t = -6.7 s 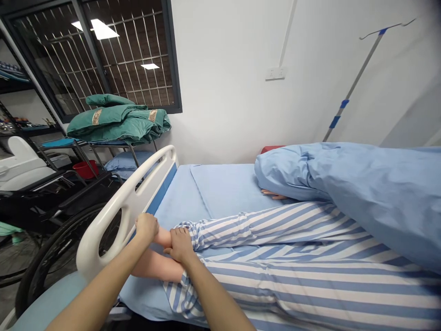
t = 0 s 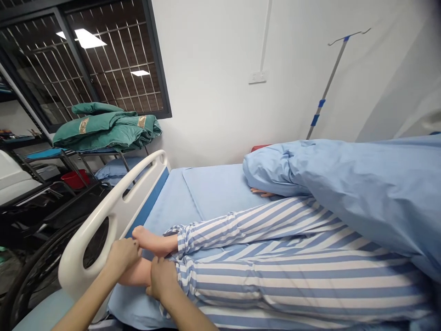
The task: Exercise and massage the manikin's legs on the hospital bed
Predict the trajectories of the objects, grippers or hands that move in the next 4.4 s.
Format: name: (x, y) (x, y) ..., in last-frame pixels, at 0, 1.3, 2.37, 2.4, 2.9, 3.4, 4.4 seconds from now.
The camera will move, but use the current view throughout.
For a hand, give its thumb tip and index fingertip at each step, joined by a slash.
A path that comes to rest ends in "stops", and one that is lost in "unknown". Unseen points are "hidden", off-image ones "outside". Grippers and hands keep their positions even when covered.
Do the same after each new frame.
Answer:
left hand: (140, 245)/(136, 251) (132, 245)/(133, 251) (124, 252)/(124, 250) (123, 252)/(124, 251) (133, 247)/(131, 253) (140, 245)/(136, 250) (130, 252)/(124, 256)

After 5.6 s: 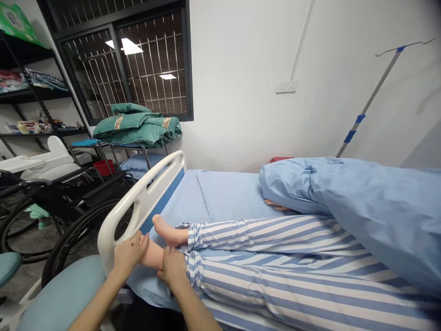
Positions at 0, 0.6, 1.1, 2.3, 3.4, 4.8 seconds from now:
right hand: (160, 275)/(166, 254) (164, 246)/(166, 235) (170, 244)/(173, 231) stops

